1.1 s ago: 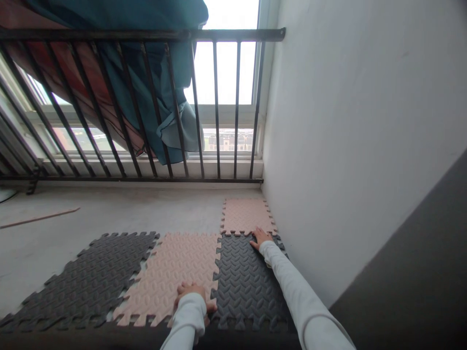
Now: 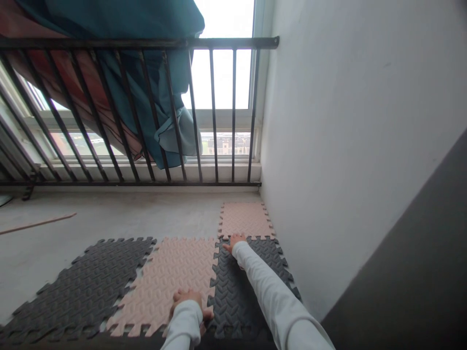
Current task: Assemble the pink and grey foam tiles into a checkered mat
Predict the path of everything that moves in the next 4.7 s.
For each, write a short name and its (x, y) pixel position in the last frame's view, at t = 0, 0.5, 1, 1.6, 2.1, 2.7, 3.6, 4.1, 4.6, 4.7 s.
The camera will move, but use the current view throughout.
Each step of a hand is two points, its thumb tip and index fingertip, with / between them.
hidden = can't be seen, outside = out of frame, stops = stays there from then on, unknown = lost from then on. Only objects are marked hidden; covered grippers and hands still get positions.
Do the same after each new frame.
grey foam tile: (92, 281) (92, 281) (92, 281) (92, 281) (92, 281) (88, 284) (89, 284) (87, 284) (98, 273) (102, 269)
left hand: (212, 316)/(197, 298) (212, 316)/(197, 298) (212, 315)/(193, 295) (212, 317)/(194, 293) (130, 307)/(131, 299) (102, 326)/(103, 327) (95, 324)/(96, 329) (91, 323)/(91, 326) unknown
right hand: (222, 246)/(229, 236) (223, 245)/(230, 234) (250, 240)/(262, 235) (252, 270)/(256, 243) stops

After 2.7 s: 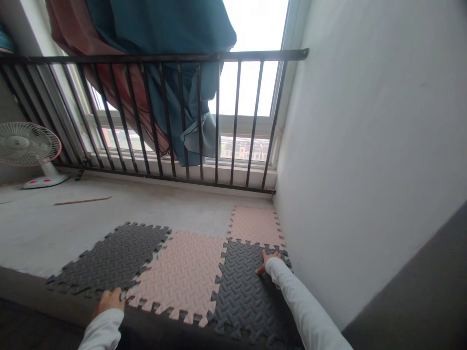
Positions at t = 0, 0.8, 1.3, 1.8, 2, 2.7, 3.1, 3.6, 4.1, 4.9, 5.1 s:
grey foam tile: (115, 258) (116, 257) (115, 257) (124, 250) (128, 247) (207, 217) stops

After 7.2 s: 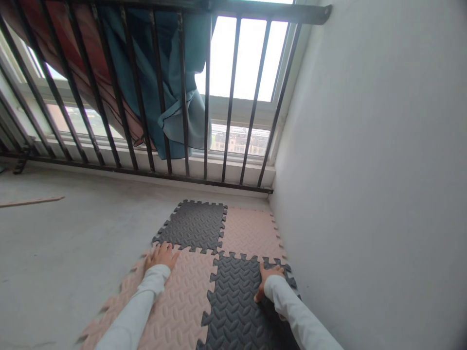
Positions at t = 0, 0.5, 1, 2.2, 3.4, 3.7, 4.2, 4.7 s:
left hand: (176, 252)/(170, 245) (171, 250)/(171, 245) (185, 286)/(174, 263) (183, 291)/(174, 265) (183, 291)/(175, 264) (185, 289)/(174, 263) (186, 287)/(175, 261) (186, 330)/(191, 298)

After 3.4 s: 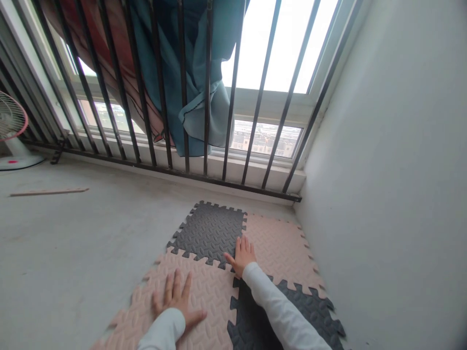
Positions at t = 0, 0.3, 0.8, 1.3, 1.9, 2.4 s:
pink foam tile: (182, 302) (182, 302) (182, 302) (182, 302) (182, 302) (172, 302)
left hand: (198, 311)/(189, 275) (200, 310)/(189, 274) (201, 307)/(190, 273) outside/(208, 327) outside outside
right hand: (225, 250)/(238, 236) (220, 264)/(233, 247) (218, 300)/(221, 277) outside/(284, 329) outside outside

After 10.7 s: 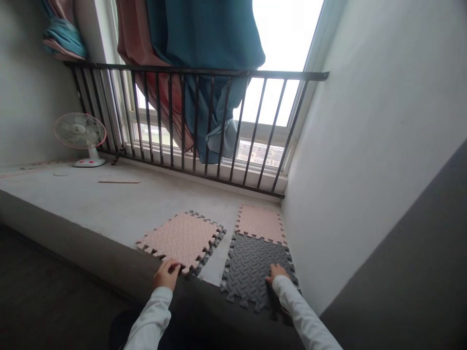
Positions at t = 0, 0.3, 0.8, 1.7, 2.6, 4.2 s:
pink foam tile: (182, 238) (187, 237) (186, 239) (186, 240) (164, 240) (141, 241)
left hand: (177, 264)/(178, 264) (181, 264)/(182, 264) (180, 268)/(182, 268) (180, 269)/(180, 268) (166, 266)/(163, 268) (138, 271)/(135, 275)

